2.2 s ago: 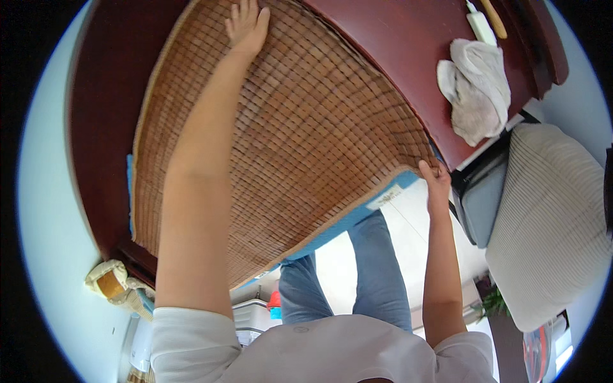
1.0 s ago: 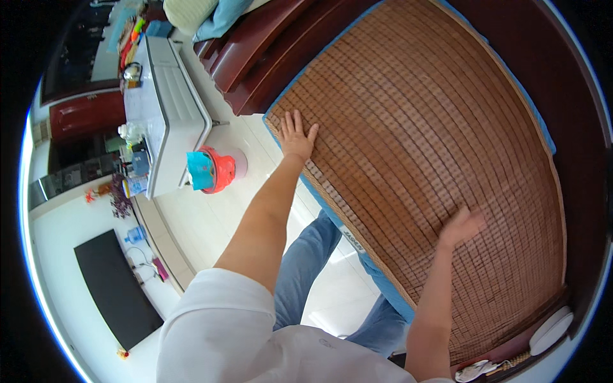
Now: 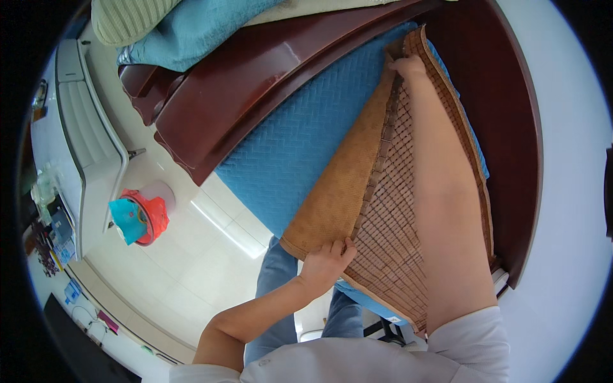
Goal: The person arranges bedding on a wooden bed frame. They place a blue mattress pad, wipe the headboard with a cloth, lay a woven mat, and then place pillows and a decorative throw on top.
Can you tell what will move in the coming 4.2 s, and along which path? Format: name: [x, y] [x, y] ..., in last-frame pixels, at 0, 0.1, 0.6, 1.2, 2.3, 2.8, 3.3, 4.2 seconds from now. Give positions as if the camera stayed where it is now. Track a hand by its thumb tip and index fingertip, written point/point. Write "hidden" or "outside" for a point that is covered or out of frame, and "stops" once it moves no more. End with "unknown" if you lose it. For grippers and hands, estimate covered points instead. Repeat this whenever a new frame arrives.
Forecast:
brown woven bamboo mat: [407, 244] [413, 243] [411, 242] [389, 203] [379, 202] [379, 202] [405, 187] [426, 226]
left hand: [340, 256]/[347, 241] [341, 260]/[349, 245] [350, 273]/[361, 256] [234, 188]/[230, 177] [293, 213]/[286, 189] [336, 213]/[332, 192] [448, 278]/[460, 268] [478, 262]/[474, 257]
right hand: [392, 65]/[406, 61] [400, 66]/[417, 58] [398, 65]/[412, 59] [427, 23]/[426, 30] [292, 187]/[294, 164] [420, 275]/[430, 272] [401, 313]/[392, 311] [405, 318]/[400, 315]

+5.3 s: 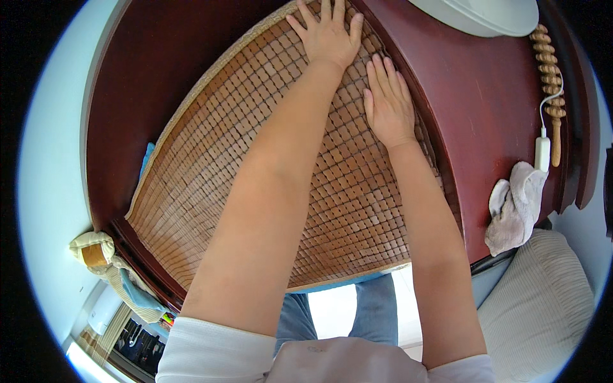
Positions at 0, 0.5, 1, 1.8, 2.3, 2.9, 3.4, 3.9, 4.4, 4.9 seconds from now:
left hand: [356, 14]/outside [381, 25]/outside [196, 214]/[182, 206] [206, 259]/[198, 256] [266, 294]/[271, 291] [207, 313]/[228, 307] [149, 357]/[161, 367] unknown
right hand: [367, 89]/[371, 61] [379, 87]/[379, 59] [395, 86]/[413, 63] [230, 229]/[224, 211] [317, 298]/[321, 290] [277, 334]/[243, 322] [176, 382]/[164, 365] unknown

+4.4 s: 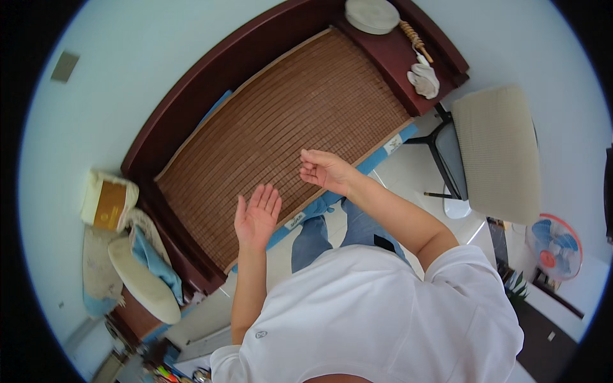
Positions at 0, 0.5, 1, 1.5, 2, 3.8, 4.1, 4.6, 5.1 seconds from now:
white wiping cloth: [423, 79] [423, 79] [424, 78] [347, 89] [299, 52] [189, 207] [185, 172] [265, 99] [305, 142]
left hand: [238, 196]/[261, 187] [301, 175]/[309, 176] [320, 164]/[326, 168] [285, 139]/[273, 133] [292, 137]/[282, 129] [221, 220]/[212, 224] [219, 219]/[207, 223] [213, 224]/[203, 227] [236, 168]/[224, 169]
right hand: [307, 151]/[305, 159] [420, 107]/[429, 104] [425, 90]/[434, 84] [351, 111]/[348, 94] [294, 59]/[302, 48] [196, 195]/[187, 196] [191, 180]/[186, 173] [275, 111]/[272, 98] [318, 139]/[305, 134]

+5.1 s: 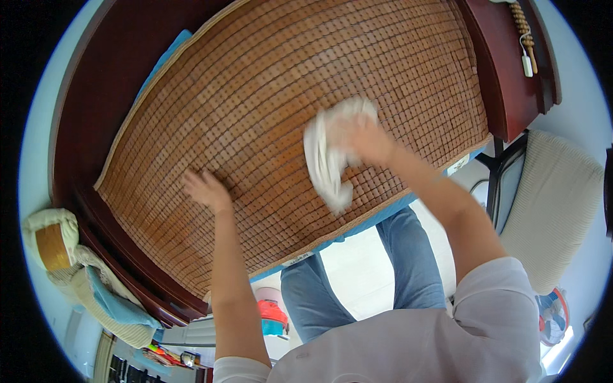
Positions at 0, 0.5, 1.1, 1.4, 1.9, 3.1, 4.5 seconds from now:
white wiping cloth: [335, 148] [388, 150] outside [469, 103] [371, 169] [223, 280] [485, 181]
left hand: [204, 169]/[186, 170] [312, 53]/[289, 38] [307, 59]/[283, 45] [309, 54]/[288, 38] [300, 61]/[277, 41] [257, 298]/[255, 293] [278, 254]/[281, 248]
right hand: [355, 137]/[335, 127] [407, 185]/[405, 168] outside [465, 128]/[480, 114] [359, 214]/[365, 193] [240, 277]/[231, 281] [529, 189]/[521, 174]

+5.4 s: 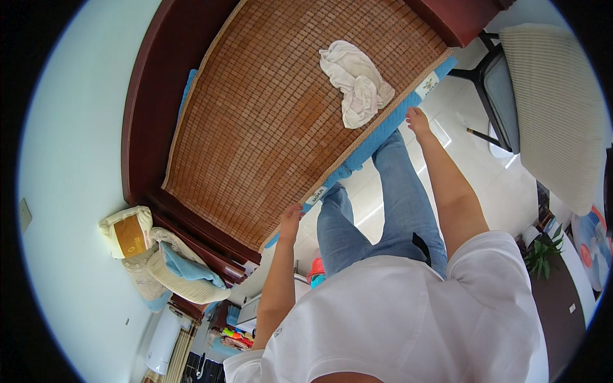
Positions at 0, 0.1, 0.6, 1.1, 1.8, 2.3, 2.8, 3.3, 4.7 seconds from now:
white wiping cloth: [355, 82] [355, 82] [333, 85] [263, 185] [270, 213] [188, 166] [219, 180] outside outside
left hand: [297, 207]/[301, 205] [301, 206]/[304, 204] [303, 229]/[306, 225] [275, 228]/[260, 230] [283, 203]/[267, 208] [277, 203]/[258, 214] [273, 214]/[251, 224] [281, 200]/[269, 198] [304, 244]/[303, 244]
right hand: [405, 106]/[407, 106] [394, 101]/[401, 93] [311, 109]/[318, 95] [260, 181]/[253, 183] [260, 210]/[255, 211] [177, 183]/[174, 175] [219, 177]/[216, 179] [313, 2]/outside [396, 151]/[395, 146]

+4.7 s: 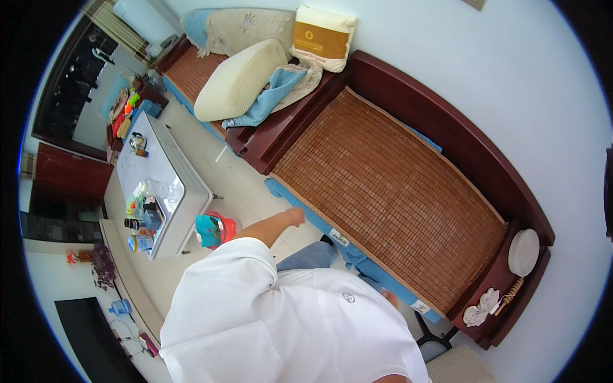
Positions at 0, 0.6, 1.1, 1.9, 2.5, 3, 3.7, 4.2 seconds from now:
cream ribbed cushion: [460, 369] [460, 369] outside outside outside [501, 316] [536, 200] [542, 195]
left hand: [312, 219]/[309, 217] [333, 213]/[333, 214] [366, 217]/[357, 215] [370, 279]/[364, 274] [385, 276]/[380, 273] [485, 224]/[477, 212] [498, 138]/[475, 130] [497, 126]/[474, 121]
right hand: [386, 293]/[387, 291] [384, 322]/[387, 321] outside outside outside [529, 340]/[525, 340] [551, 179]/[547, 187] [563, 219]/[569, 226]

